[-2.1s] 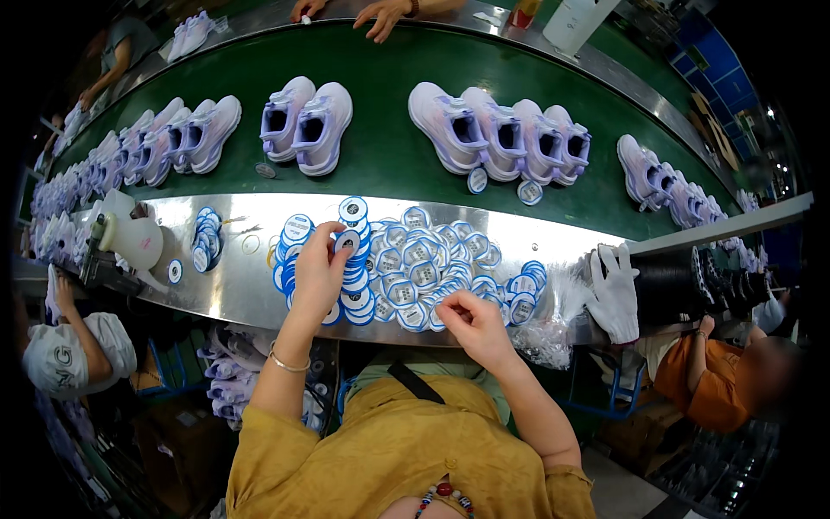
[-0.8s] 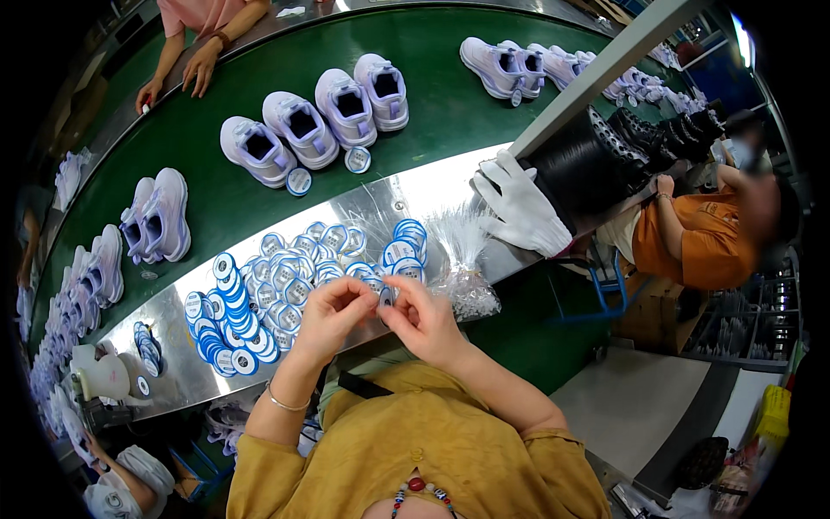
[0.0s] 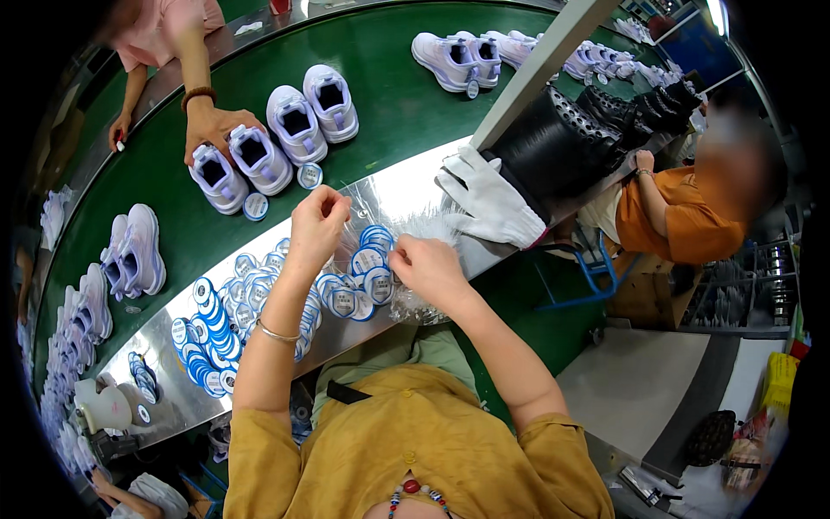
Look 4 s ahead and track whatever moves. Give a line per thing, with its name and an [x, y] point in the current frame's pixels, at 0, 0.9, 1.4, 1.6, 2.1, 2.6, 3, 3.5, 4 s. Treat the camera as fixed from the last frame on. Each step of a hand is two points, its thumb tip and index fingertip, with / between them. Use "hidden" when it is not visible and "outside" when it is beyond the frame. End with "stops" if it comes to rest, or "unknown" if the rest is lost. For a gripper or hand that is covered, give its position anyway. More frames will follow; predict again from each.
bunch of round white hang tags: [307, 310] [307, 310] [307, 310] [307, 310] [307, 310] [307, 310] [316, 315] [315, 313] [307, 328]
thin clear plastic fastener: hidden [434, 209] [478, 202] [430, 260] [380, 298] [362, 305] hidden hidden hidden
left hand: [347, 199]/[344, 207] [451, 282]/[454, 253] [449, 278]/[448, 253] [419, 259]/[433, 259] [375, 317]/[382, 322] [299, 335]/[296, 330] [319, 358]/[294, 340] [320, 348]/[295, 332] [320, 343]/[295, 326]
right hand: [390, 254]/[402, 256] [432, 192]/[443, 194] [489, 178]/[484, 178] [440, 258]/[443, 249] [394, 288]/[382, 282] [366, 297]/[359, 298] [335, 332]/[338, 311] [333, 324]/[336, 299] [318, 342]/[320, 332]

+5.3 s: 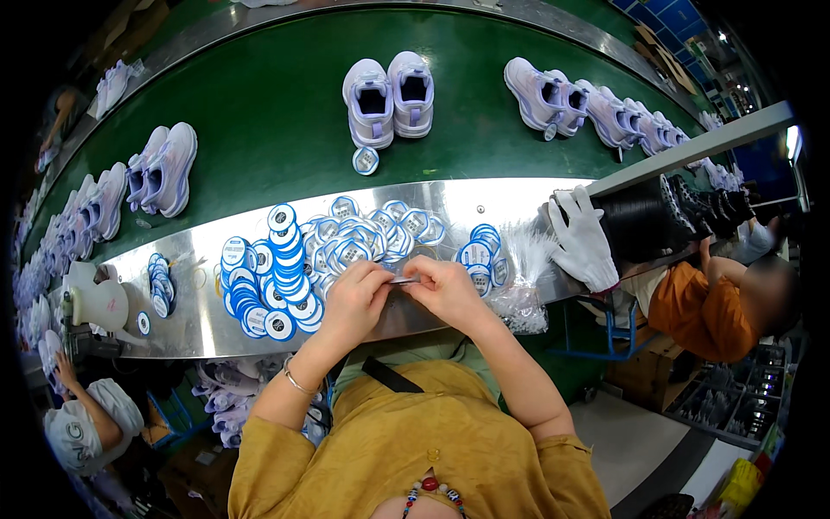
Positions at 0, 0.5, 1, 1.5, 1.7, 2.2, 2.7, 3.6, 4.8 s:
bunch of round white hang tags: [401, 279] [348, 244] [350, 242] [363, 244] [363, 243] [356, 240] [368, 259] hidden hidden
round white hang tag: hidden hidden hidden hidden hidden hidden [363, 261] [382, 286] [374, 316]
thin clear plastic fastener: hidden hidden hidden hidden hidden hidden hidden [405, 271] [368, 316]
left hand: [381, 284]/[386, 269] [349, 279]/[345, 254] [367, 290]/[352, 257] [372, 290]/[359, 257] [362, 281]/[343, 251] [335, 265]/[336, 239] [357, 257]/[358, 255] [377, 283]/[378, 276] [367, 318]/[364, 316]
right hand: [409, 286]/[411, 271] [409, 262]/[406, 241] [402, 259]/[402, 238] [437, 254]/[435, 241] [414, 258]/[411, 237] [382, 260]/[372, 246] [391, 258]/[395, 262] [400, 285]/[406, 276] [374, 326]/[377, 317]

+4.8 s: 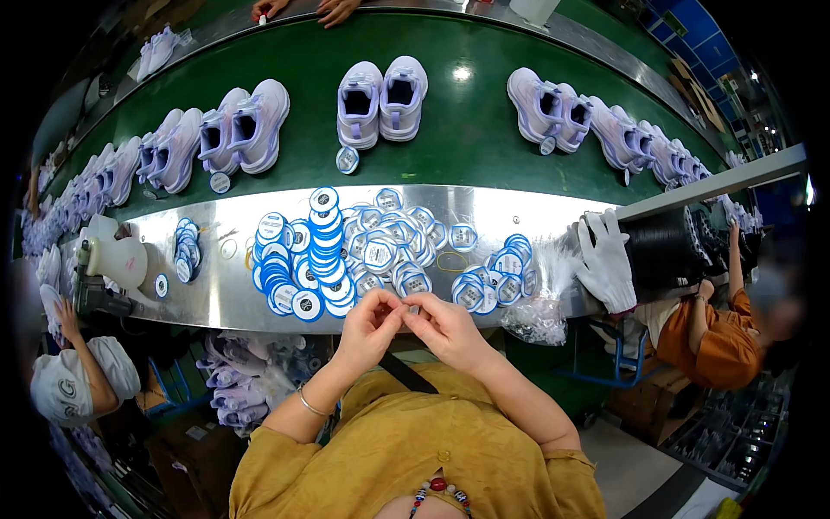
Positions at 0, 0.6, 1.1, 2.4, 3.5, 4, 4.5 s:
round white hang tag: [411, 309] [402, 306] [402, 304] [454, 289] [478, 288] hidden hidden
round blue-rimmed tag with black centre: [324, 200] [324, 200] [313, 206] [452, 287] [476, 289] hidden hidden
thin clear plastic fastener: [405, 308] hidden hidden [466, 279] [475, 235] hidden hidden
left hand: [403, 309]/[400, 307] [314, 206]/[303, 193] [313, 204]/[306, 197] [445, 273]/[448, 275] [468, 201]/[464, 196] [442, 243]/[440, 232] [448, 244]/[448, 221]
right hand: [410, 318]/[414, 309] [397, 303]/[403, 303] [398, 300]/[403, 300] [466, 293]/[470, 295] [485, 287]/[484, 276] [450, 293]/[452, 273] [467, 275]/[473, 257]

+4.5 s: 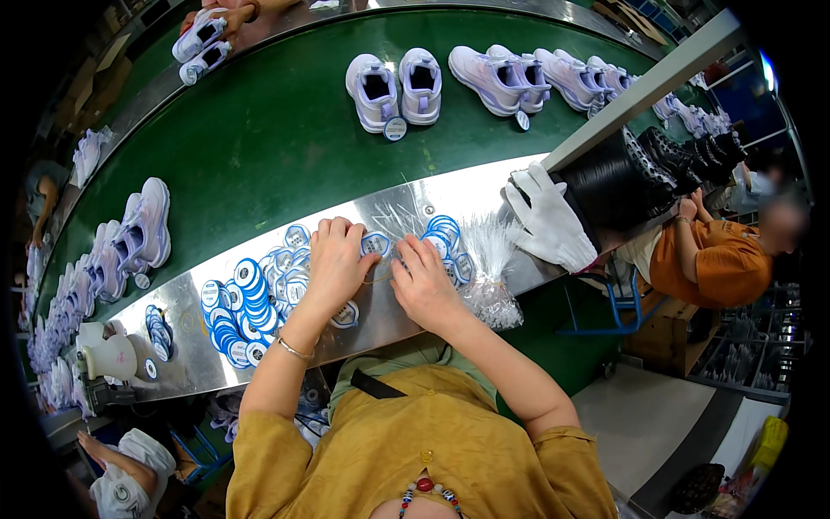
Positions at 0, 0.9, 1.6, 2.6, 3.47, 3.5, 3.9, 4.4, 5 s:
round white hang tag: [375, 245] [380, 253] [418, 273] [438, 294] [451, 303] [452, 302] [452, 282] hidden hidden
thin clear plastic fastener: hidden hidden hidden hidden hidden hidden hidden [511, 216] [539, 191]
left hand: [373, 256]/[363, 234] [372, 250]/[369, 246] [381, 280]/[380, 269] [437, 300]/[435, 294] [446, 307]/[445, 303] [447, 304]/[446, 300] [453, 276]/[451, 272] [492, 276]/[488, 270] [516, 275]/[514, 257]
right hand: [399, 281]/[399, 262] [402, 273]/[405, 246] [434, 278]/[438, 276] [449, 293]/[451, 289] [461, 302]/[465, 296] [465, 297]/[468, 291] [516, 215]/[512, 213] [516, 214]/[521, 216] [551, 166]/[549, 170]

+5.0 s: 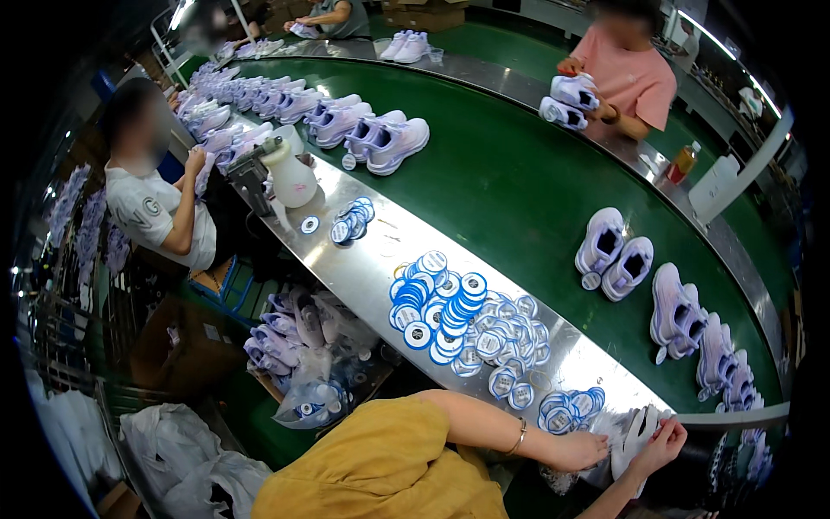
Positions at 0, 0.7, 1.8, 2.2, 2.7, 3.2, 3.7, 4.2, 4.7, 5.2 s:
round white hang tag: hidden [600, 425] [544, 396] [543, 394] [506, 422] [480, 397] [485, 398] [485, 400] [496, 390] [516, 393]
round blue-rimmed tag with black centre: [473, 284] [473, 284] [473, 284] [473, 284] [473, 284] [473, 284] [470, 282] [453, 285] [482, 325] [515, 370]
thin clear plastic fastener: [652, 429] [620, 436] [562, 395] [545, 395] [516, 414] [480, 395] hidden hidden hidden [531, 381]
left hand: [589, 465]/[598, 454] [602, 426]/[606, 419] [538, 394]/[540, 389] [534, 399]/[535, 396] [510, 411]/[510, 409] [475, 391]/[473, 390] [470, 286]/[469, 265] [456, 282]/[446, 284] [486, 322]/[485, 322] [514, 369]/[517, 364]
right hand: [674, 421]/[670, 422] [619, 440]/[622, 435] [559, 402]/[562, 404] [544, 405]/[547, 407] [516, 420]/[521, 414] [482, 405]/[484, 404] [482, 402]/[484, 403] [484, 403]/[487, 406] [500, 387]/[501, 393] [525, 388]/[523, 394]

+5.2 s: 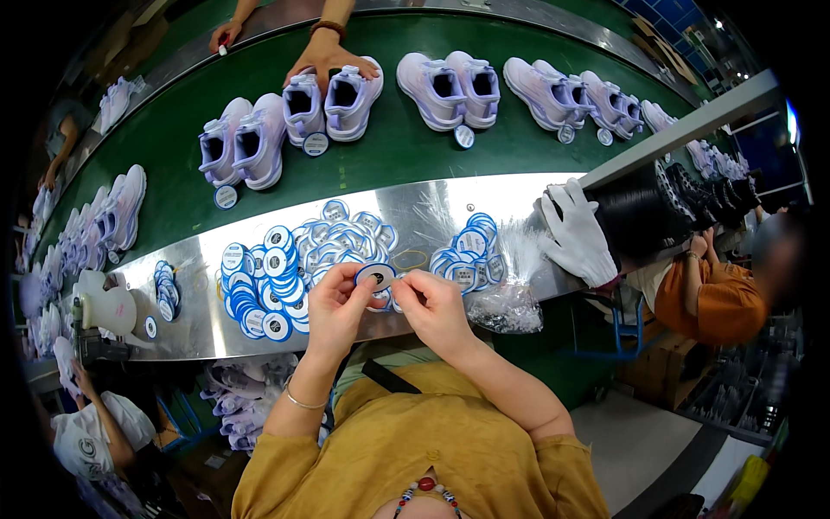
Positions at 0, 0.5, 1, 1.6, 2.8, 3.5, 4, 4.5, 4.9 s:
round white hang tag: [394, 297] [401, 309] [428, 330] [461, 278] hidden hidden hidden hidden hidden
round blue-rimmed tag with black centre: [375, 278] [400, 308] [429, 330] [461, 279] hidden hidden hidden hidden hidden
thin clear plastic fastener: [397, 275] [405, 303] [418, 304] [450, 229] hidden hidden hidden hidden hidden
thin clear plastic fastener: hidden hidden hidden hidden [552, 213] [515, 282] [435, 285] [417, 270] [409, 279]
left hand: [371, 279]/[371, 272] [389, 316]/[394, 304] [406, 293]/[409, 288] [445, 202]/[439, 201] [519, 309]/[530, 276] [431, 300]/[434, 280] [396, 292]/[400, 266] [404, 289]/[402, 280] [404, 291]/[401, 287]
right hand: [396, 286]/[402, 291] [403, 322]/[407, 319] [419, 336]/[428, 323] [448, 300]/[453, 285] [562, 197]/[563, 200] [518, 284]/[516, 277] [436, 301]/[438, 286] [420, 280]/[418, 273] [413, 285]/[417, 279]

